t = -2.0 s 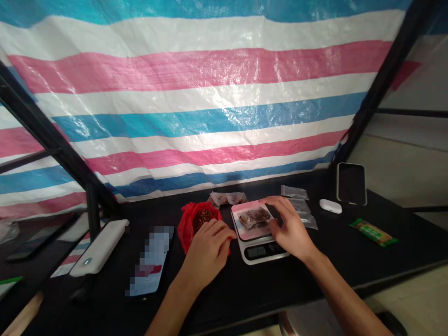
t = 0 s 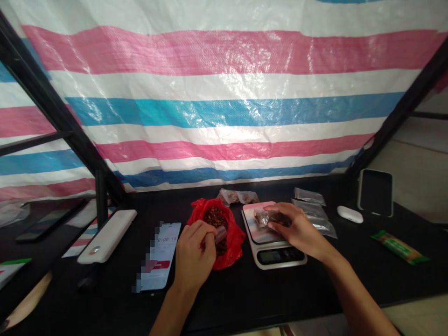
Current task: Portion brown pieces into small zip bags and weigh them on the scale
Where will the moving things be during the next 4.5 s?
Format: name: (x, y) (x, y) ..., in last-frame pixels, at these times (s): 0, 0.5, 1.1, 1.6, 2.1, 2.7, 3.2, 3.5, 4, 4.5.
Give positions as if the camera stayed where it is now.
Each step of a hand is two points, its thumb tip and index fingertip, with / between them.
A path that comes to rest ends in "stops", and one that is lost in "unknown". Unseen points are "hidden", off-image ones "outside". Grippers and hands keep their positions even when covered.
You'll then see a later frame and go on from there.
small clear zip bag of brown pieces: (269, 218) (273, 221) (273, 221) (271, 219) (230, 213) (226, 215) (266, 218) stops
small clear plastic scoop cup: (220, 233) (225, 232) (225, 231) (225, 233) (218, 235) (214, 241) (217, 238) hidden hidden hidden
left hand: (207, 231)/(217, 239) (214, 231)/(225, 240) (215, 231)/(225, 239) (212, 230)/(222, 238) (192, 231)/(204, 237) (196, 230)/(208, 238) (202, 229)/(213, 236) (229, 220)/(236, 221) (239, 219)/(238, 218) (224, 209)/(223, 211)
right hand: (269, 221)/(266, 209) (300, 201)/(295, 197) (294, 203)/(289, 200) (272, 218)/(268, 209) (235, 212)/(227, 206) (233, 214)/(224, 208) (269, 219)/(267, 207) (284, 208)/(281, 201) (307, 207)/(302, 200) (297, 207)/(292, 202)

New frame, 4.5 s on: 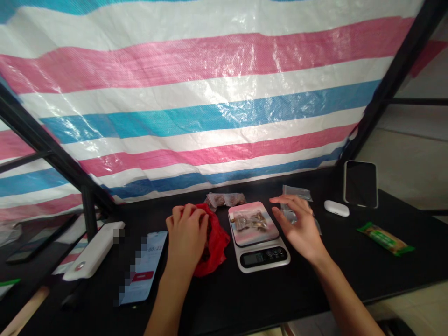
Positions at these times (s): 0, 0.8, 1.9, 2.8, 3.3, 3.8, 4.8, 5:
small clear zip bag of brown pieces: (250, 222) (251, 220) (193, 227) (174, 246) (193, 243) (177, 244) (252, 219) (252, 219)
left hand: (205, 215)/(205, 216) (233, 220)/(235, 221) (193, 214)/(186, 203) (182, 237)/(176, 228) (200, 238)/(191, 220) (180, 236)/(172, 220) (187, 248)/(191, 225) (185, 245)/(189, 229)
right hand: (274, 207)/(270, 202) (258, 220)/(253, 211) (213, 239)/(209, 222) (205, 229)/(195, 227) (199, 240)/(178, 238) (191, 251)/(185, 226) (280, 201)/(278, 191) (285, 199)/(282, 193)

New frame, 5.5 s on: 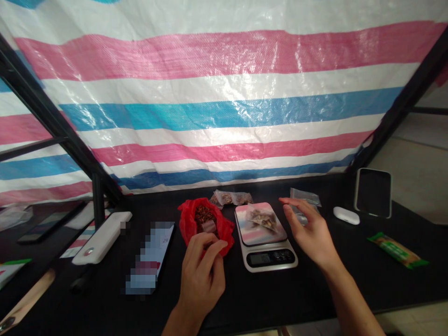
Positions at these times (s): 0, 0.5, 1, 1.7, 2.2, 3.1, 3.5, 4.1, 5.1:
small clear zip bag of brown pieces: (262, 219) (229, 211) (209, 209) (263, 226) (263, 226) (258, 216) (214, 233) (214, 240) (218, 243)
left hand: (214, 249)/(229, 244) (239, 286)/(256, 289) (235, 281)/(247, 283) (232, 269)/(244, 276) (230, 270)/(244, 278) (226, 247)/(236, 247) (201, 229)/(210, 219) (203, 228)/(215, 232) (209, 233)/(220, 234)
right hand: (285, 207)/(279, 202) (236, 214)/(230, 207) (213, 211)/(208, 205) (275, 216)/(272, 202) (292, 204)/(287, 200) (260, 217)/(258, 214) (214, 247)/(208, 244) (225, 226)/(226, 234) (221, 229)/(224, 236)

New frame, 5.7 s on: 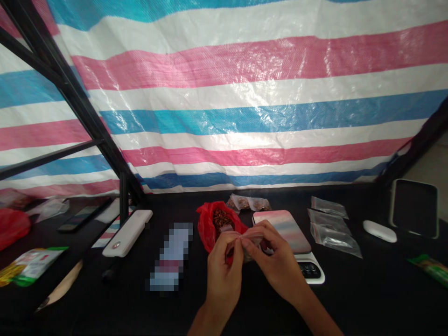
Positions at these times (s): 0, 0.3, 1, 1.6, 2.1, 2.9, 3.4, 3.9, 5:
small clear zip bag of brown pieces: (246, 247) (250, 252) (246, 253) (256, 264) (249, 235) (268, 197) (280, 231) (280, 231) (273, 200)
left hand: (241, 240)/(247, 243) (243, 242)/(247, 249) (242, 244)/(244, 256) (252, 253)/(253, 255) (243, 242)/(247, 233) (227, 246)/(237, 246) (231, 246)/(240, 250) (243, 254)/(254, 256) (244, 253)/(255, 256)
right hand: (244, 238)/(241, 240) (246, 240)/(244, 244) (246, 243)/(245, 251) (259, 242)/(266, 260) (245, 242)/(247, 240) (268, 199)/(267, 186) (304, 200)/(299, 200) (316, 195)/(307, 198) (284, 196)/(284, 184)

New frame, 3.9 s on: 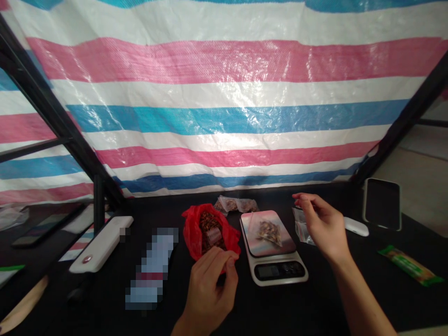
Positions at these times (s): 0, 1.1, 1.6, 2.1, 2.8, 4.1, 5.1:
small clear zip bag of brown pieces: (267, 231) (260, 201) stops
small clear zip bag: (313, 206) (313, 206) (309, 205) (283, 239) hidden (177, 248) (199, 249)
left hand: (229, 259)/(241, 261) (230, 258)/(242, 260) (228, 263)/(239, 268) (247, 262)/(233, 230) unknown
right hand: (300, 196)/(292, 198) (271, 197)/(270, 184) (313, 206)/(307, 197) (271, 230)/(267, 228) (214, 239)/(207, 229) (222, 234)/(216, 226) (229, 240)/(207, 230)

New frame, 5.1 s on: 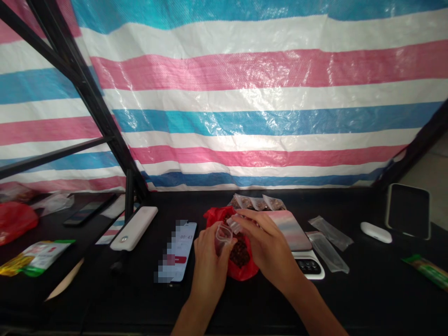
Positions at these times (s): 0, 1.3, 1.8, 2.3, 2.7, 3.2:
small clear plastic scoop cup: (234, 225) (232, 223) (223, 233) (232, 237) (231, 246) (232, 243)
small clear zip bag: (223, 236) (212, 236) (219, 244) (215, 257) (205, 249) (206, 241)
left hand: (229, 237)/(223, 225) (218, 234)/(215, 229) (228, 238)/(223, 231) (219, 255)/(215, 256) (218, 244)/(212, 244) (216, 231)/(211, 234)
right hand: (249, 231)/(230, 220) (238, 226)/(232, 216) (238, 233)/(219, 224) (242, 239)/(226, 235) (239, 248)/(225, 242) (231, 246)/(221, 238)

